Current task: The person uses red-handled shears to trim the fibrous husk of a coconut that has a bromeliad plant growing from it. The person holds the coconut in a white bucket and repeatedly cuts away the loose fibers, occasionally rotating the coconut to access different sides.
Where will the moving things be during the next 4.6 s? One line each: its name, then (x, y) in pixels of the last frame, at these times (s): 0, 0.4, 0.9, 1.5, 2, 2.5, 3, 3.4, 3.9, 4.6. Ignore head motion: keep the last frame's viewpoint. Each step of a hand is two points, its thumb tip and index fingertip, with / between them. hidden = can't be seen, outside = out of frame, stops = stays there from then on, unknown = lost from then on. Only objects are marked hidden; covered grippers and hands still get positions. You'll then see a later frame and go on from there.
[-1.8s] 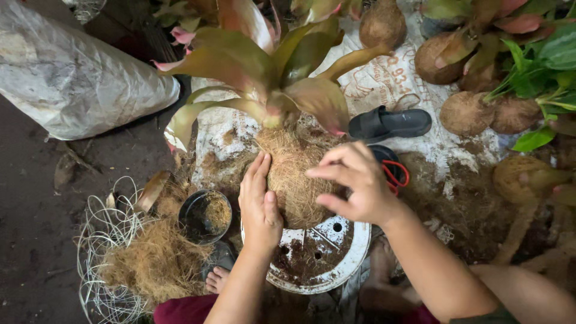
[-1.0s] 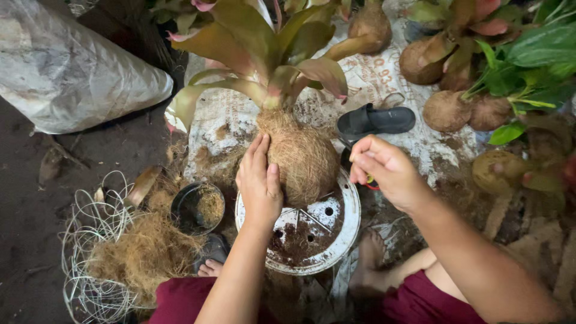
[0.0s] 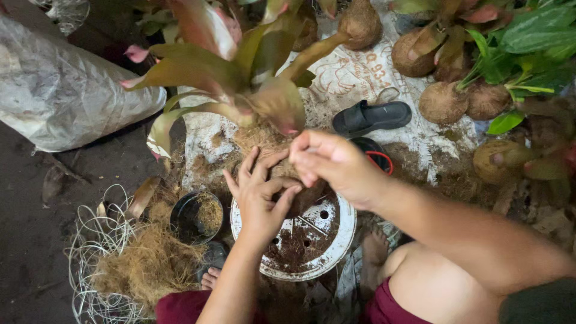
bromeliad in coconut-fiber ball: (281, 167) (281, 174) (268, 171) (264, 177) (256, 181) (255, 186) (256, 186) (259, 189) stops
red-handled scissors: (375, 160) (375, 160) (375, 160) (362, 162) (396, 151) (397, 169) (398, 164) stops
brown thread spool with yellow end: (363, 173) (363, 173) (363, 173) (363, 173) (363, 173) (363, 173) (358, 177) (365, 161) (375, 165) (361, 171)
left hand: (298, 191)/(295, 190) (288, 192)/(285, 191) (259, 191)/(261, 185) (251, 200)/(253, 197) (243, 209)/(245, 210) (243, 214)/(243, 215) (246, 216)/(243, 220) (253, 220)/(250, 220) (259, 224)/(256, 223) (252, 223)/(250, 222)
right hand: (298, 158)/(296, 160) (418, 87)/(412, 94) (436, 128)/(439, 132) (366, 179)/(368, 161) (396, 169)/(400, 156) (394, 182)/(401, 173) (347, 187)/(349, 172) (367, 164)/(366, 159) (384, 160)/(380, 158) (355, 197)/(341, 180)

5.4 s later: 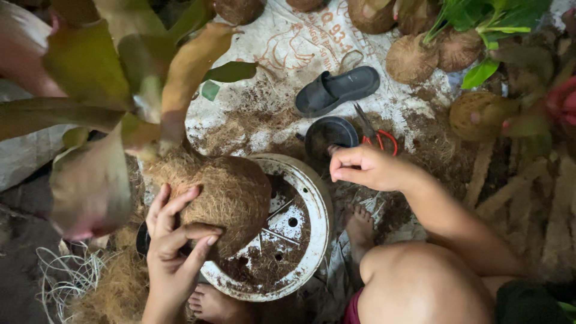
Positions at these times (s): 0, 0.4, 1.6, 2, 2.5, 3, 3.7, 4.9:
bromeliad in coconut-fiber ball: (219, 200) (217, 201) (219, 201) (215, 188) (218, 199) (214, 198) (207, 196) (210, 195)
left hand: (216, 239)/(217, 231) (219, 235)/(219, 228) (233, 217)/(229, 211) (225, 213)/(225, 211) (226, 212)/(223, 211) (213, 210)/(213, 208) (200, 211)/(198, 208) (204, 209)/(203, 205)
right hand: (336, 178)/(338, 181) (346, 179)/(344, 183) (209, 216)/(208, 221) (197, 237)/(194, 230) (235, 278)/(239, 282) (269, 285)/(265, 278) (288, 220)/(284, 209) (392, 16)/(391, 21)

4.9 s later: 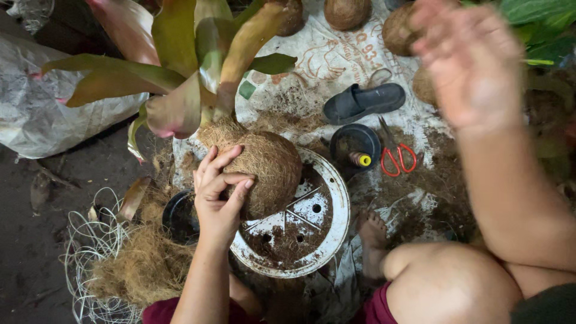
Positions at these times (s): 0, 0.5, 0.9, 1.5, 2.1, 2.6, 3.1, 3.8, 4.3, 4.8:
left hand: (253, 183)/(251, 180) (253, 181)/(251, 178) (260, 183)/(260, 181) (263, 186)/(262, 184) (263, 186)/(262, 184) (267, 187)/(263, 183) (264, 186)/(262, 182) (266, 188)/(261, 184) (282, 205)/(261, 184) (277, 201)/(260, 185)
right hand: (458, 23)/(457, 27) (411, 67)/(415, 64) (292, 187)/(289, 182) (273, 197)/(277, 193) (273, 231)/(270, 224) (285, 269)/(284, 264) (297, 223)/(299, 218) (286, 179)/(290, 175) (285, 174)/(288, 170) (360, 141)/(344, 136)

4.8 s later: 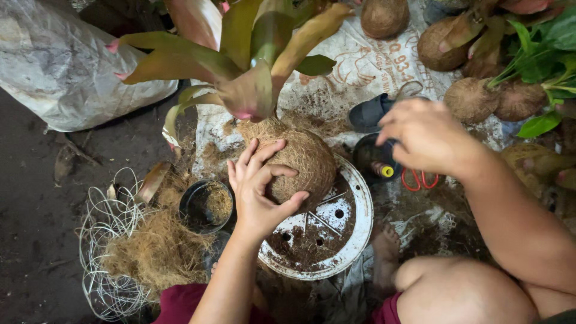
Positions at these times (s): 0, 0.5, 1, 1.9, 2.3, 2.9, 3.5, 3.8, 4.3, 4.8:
left hand: (305, 196)/(290, 179) (306, 198)/(290, 179) (287, 181)/(287, 178) (287, 178)/(286, 175) (273, 180)/(272, 178) (282, 193)/(279, 181) (296, 189)/(291, 191) (291, 187)/(284, 185) (270, 177)/(251, 167) (296, 195)/(248, 158)
right hand: (394, 147)/(378, 140) (310, 192)/(307, 184) (335, 155)/(336, 155) (318, 161)/(318, 160) (317, 162)/(319, 161) (317, 157)/(317, 157) (313, 158)/(314, 159) (313, 158)/(314, 159) (311, 165)/(320, 135) (335, 147)/(332, 122)

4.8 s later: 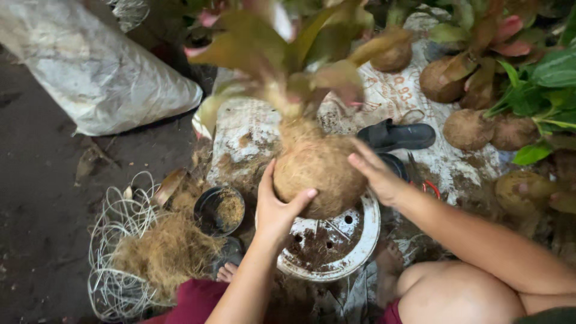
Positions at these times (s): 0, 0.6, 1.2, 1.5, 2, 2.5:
bromeliad in coconut-fiber ball: (318, 174) (341, 173) (356, 181) (350, 178) stops
left hand: (316, 194)/(273, 161) (345, 236)/(268, 155) (353, 249)/(282, 160) (347, 247)/(279, 159) (345, 243)/(279, 157) (342, 239)/(276, 154)
right hand: (350, 156)/(346, 137) (416, 170)/(383, 114) (435, 188)/(398, 121) (429, 190)/(397, 123) (427, 187)/(394, 122) (423, 182)/(390, 120)

